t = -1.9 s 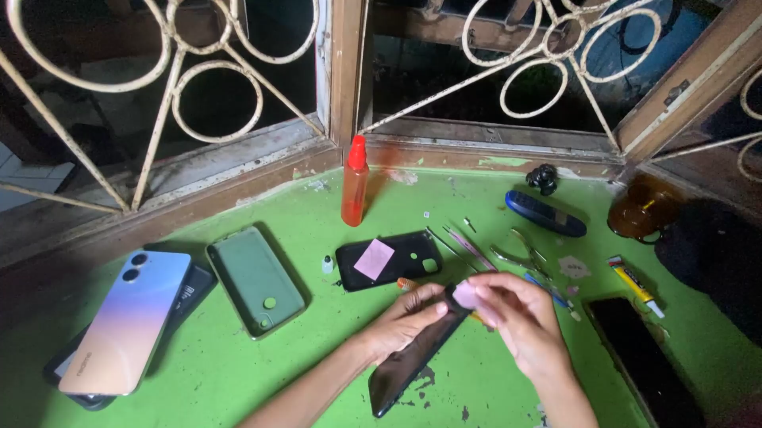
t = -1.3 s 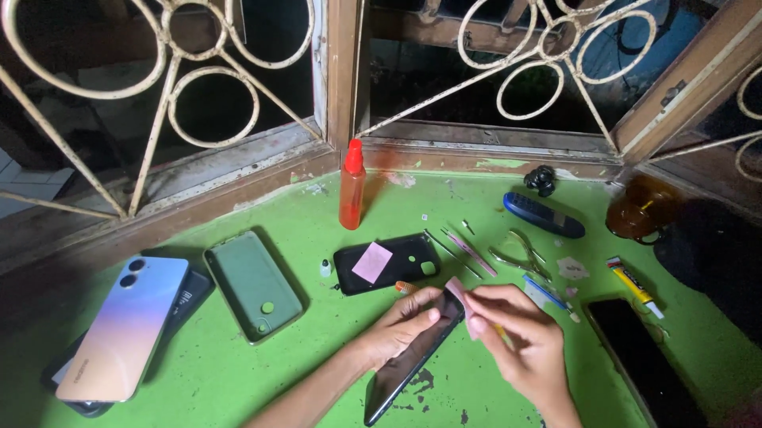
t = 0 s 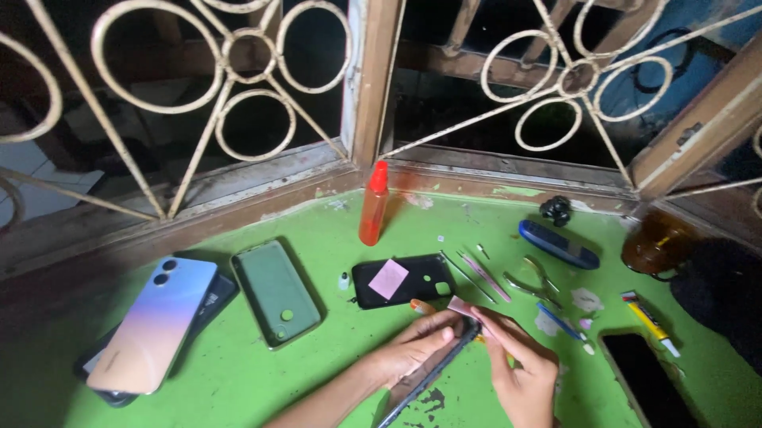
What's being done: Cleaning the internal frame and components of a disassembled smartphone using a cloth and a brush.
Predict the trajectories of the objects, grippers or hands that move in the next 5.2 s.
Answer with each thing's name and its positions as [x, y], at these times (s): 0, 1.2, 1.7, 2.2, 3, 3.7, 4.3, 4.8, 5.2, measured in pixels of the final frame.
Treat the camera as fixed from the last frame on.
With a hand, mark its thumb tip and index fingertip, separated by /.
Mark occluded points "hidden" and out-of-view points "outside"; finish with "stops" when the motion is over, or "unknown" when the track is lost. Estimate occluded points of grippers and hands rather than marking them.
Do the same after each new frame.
disassembled black smartphone: [429, 372] [411, 349] [431, 345] [419, 334] [406, 334] [406, 321] [411, 324] [410, 315] [416, 311]
small pink cleaning cloth: [461, 308] [472, 293] [478, 289] [468, 283] [435, 294] [411, 333] [448, 342] [426, 374] [405, 376]
left hand: [454, 335]/[477, 326] [428, 323]/[456, 331] [435, 292]/[475, 310] [426, 283]/[433, 293] [428, 290]/[431, 262] [425, 284]/[418, 259] [425, 283]/[409, 254] [418, 277]/[402, 252] [416, 277]/[406, 261]
right hand: [484, 338]/[483, 315] [461, 311]/[457, 297] [470, 301]/[467, 292] [468, 292]/[465, 277] [444, 320]/[439, 299] [432, 356]/[414, 341] [450, 350]/[435, 333] [416, 379]/[436, 358] [413, 422]/[402, 382]

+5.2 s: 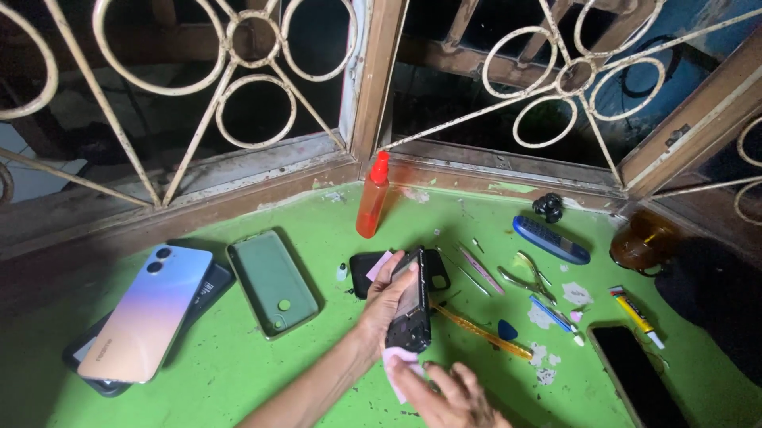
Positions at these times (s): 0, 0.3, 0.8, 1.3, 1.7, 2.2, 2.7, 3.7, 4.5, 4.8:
disassembled black smartphone: [411, 303] [411, 307] [414, 314] [415, 312] [419, 310] [423, 303] [431, 302] [413, 299] stops
small pink cleaning cloth: [398, 369] [395, 370] [388, 373] [415, 383] [387, 373] [391, 373] [399, 354] [493, 286] stops
orange toothbrush: [481, 332] [481, 332] [481, 332] [481, 332] [481, 332] [481, 332] [481, 332] [465, 318] [459, 340] [456, 345]
left hand: [411, 270]/[401, 254] [414, 271]/[402, 254] [417, 276]/[404, 256] [415, 278]/[402, 259] [410, 273]/[416, 275] [388, 268]/[452, 274] [437, 314]/[440, 315] [396, 262]/[447, 274] stops
right hand: [406, 413]/[395, 374] [406, 400]/[393, 371] outside/[383, 373] [413, 383]/[423, 422] [407, 402]/[393, 389] [403, 395]/[396, 386] [412, 370]/[402, 364] [471, 328]/[463, 319] [463, 358]/[451, 330] [464, 364]/[454, 340]

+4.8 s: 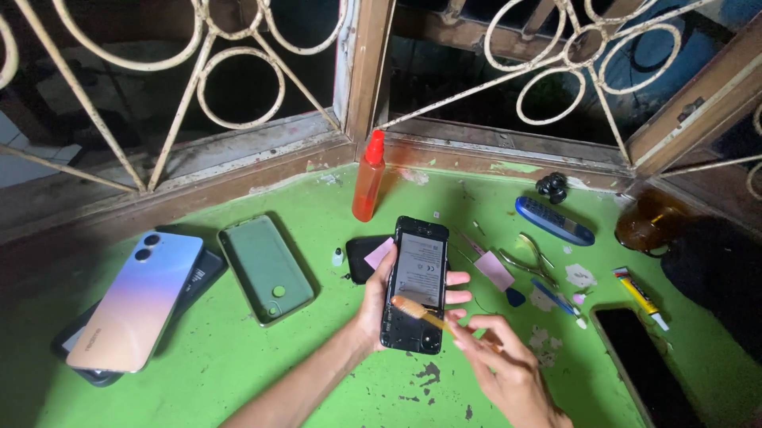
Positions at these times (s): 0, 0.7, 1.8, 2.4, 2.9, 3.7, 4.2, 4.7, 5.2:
disassembled black smartphone: [416, 285] [413, 282] [413, 285] [415, 290] [421, 300] [425, 315] [424, 312] [408, 289] [410, 290]
orange toothbrush: [457, 331] [446, 352] [472, 353] [500, 344] [511, 325] [537, 284] [522, 276] [526, 298] [563, 335]
left hand: [390, 246]/[452, 255] [389, 244]/[450, 250] [390, 244]/[454, 256] [396, 247]/[454, 266] [407, 255]/[460, 282] [432, 305]/[466, 309] [430, 299]/[465, 305] [404, 259]/[448, 262] [401, 249]/[449, 270]
right hand: [465, 350]/[455, 326] [455, 366]/[440, 344] [479, 366]/[463, 344] [500, 358]/[494, 336] [501, 339]/[499, 318] [523, 304]/[524, 282] [500, 294]/[497, 270] [508, 311]/[504, 296] [498, 290]/[495, 269]

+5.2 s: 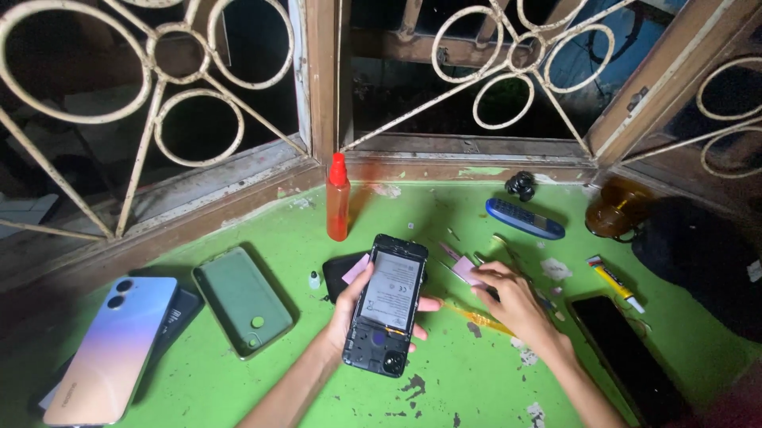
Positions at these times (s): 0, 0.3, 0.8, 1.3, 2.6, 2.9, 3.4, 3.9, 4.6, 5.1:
disassembled black smartphone: [386, 306] [390, 313] [390, 311] [393, 322] [399, 324] [408, 342] [403, 326] [410, 315] [417, 320] [404, 315]
small pink cleaning cloth: [466, 271] [469, 271] [477, 265] [430, 270] [441, 252] [419, 270] [416, 286] [374, 336] [369, 350] [367, 364]
left hand: [371, 267]/[422, 281] [380, 271]/[430, 290] [380, 272]/[428, 288] [385, 276]/[431, 295] [395, 278]/[438, 307] [415, 297]/[446, 341] [398, 277]/[438, 308] [395, 279]/[424, 306] [400, 285]/[421, 315] [387, 272]/[435, 297]
right hand: [478, 293]/[473, 272] [487, 274]/[482, 265] [483, 280]/[474, 277] [450, 291]/[439, 278] [459, 274]/[450, 258] [438, 286]/[421, 269] [446, 291]/[442, 278] [418, 355]/[370, 343] [394, 356]/[370, 347] [400, 369]/[382, 360]

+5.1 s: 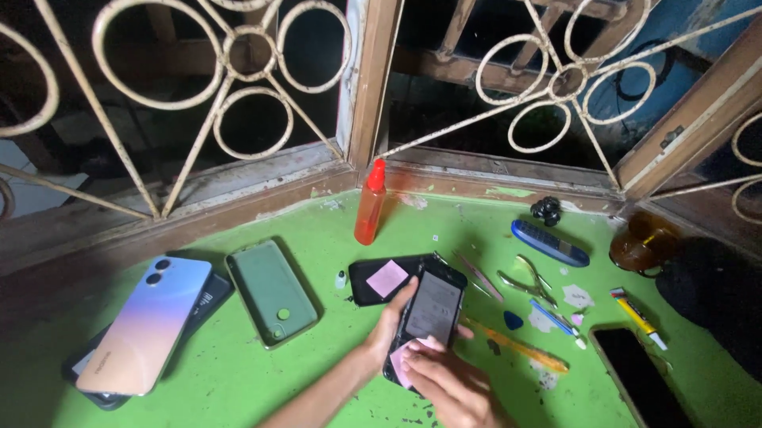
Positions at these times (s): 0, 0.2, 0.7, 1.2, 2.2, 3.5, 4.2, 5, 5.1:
small pink cleaning cloth: [407, 360] [413, 348] [424, 346] [423, 358] [442, 360] [444, 365] [433, 392] [436, 385] [442, 385]
left hand: [415, 279]/[459, 309] [413, 280]/[456, 313] [408, 277]/[457, 301] [406, 277]/[455, 295] [398, 277]/[448, 295] [406, 279]/[456, 300] stops
right hand: [423, 375]/[407, 363] [432, 365]/[411, 352] [439, 365]/[425, 353] [425, 384]/[422, 364] [449, 392]/[444, 365] [455, 392]/[448, 373] [440, 398]/[422, 389] [435, 379]/[434, 380] [445, 409]/[440, 388]

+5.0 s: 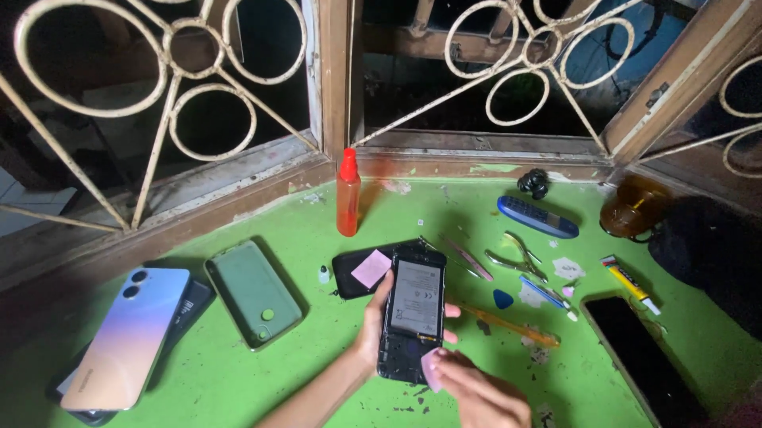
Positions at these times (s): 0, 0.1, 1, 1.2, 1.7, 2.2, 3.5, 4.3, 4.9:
disassembled black smartphone: [412, 315] [409, 314] [409, 309] [407, 309] [408, 307] [396, 297] [396, 297] [393, 294] [402, 300]
small pink cleaning cloth: [432, 367] [433, 368] [420, 347] [423, 348] [431, 347] [416, 369] [405, 361] [389, 365] [391, 340]
left hand: [389, 274]/[446, 290] [386, 272]/[443, 287] [382, 271]/[437, 280] [380, 269]/[437, 279] [381, 268]/[438, 276] [364, 262]/[423, 269] [361, 262]/[418, 268] [356, 261]/[414, 264] [372, 267]/[426, 273]
right hand: [430, 361]/[430, 362] [438, 392]/[431, 371] [436, 369]/[426, 354] [435, 368]/[428, 357] [445, 366]/[433, 356] [425, 395]/[418, 375] [414, 405]/[405, 369] outside/[393, 372] [415, 362]/[398, 347]

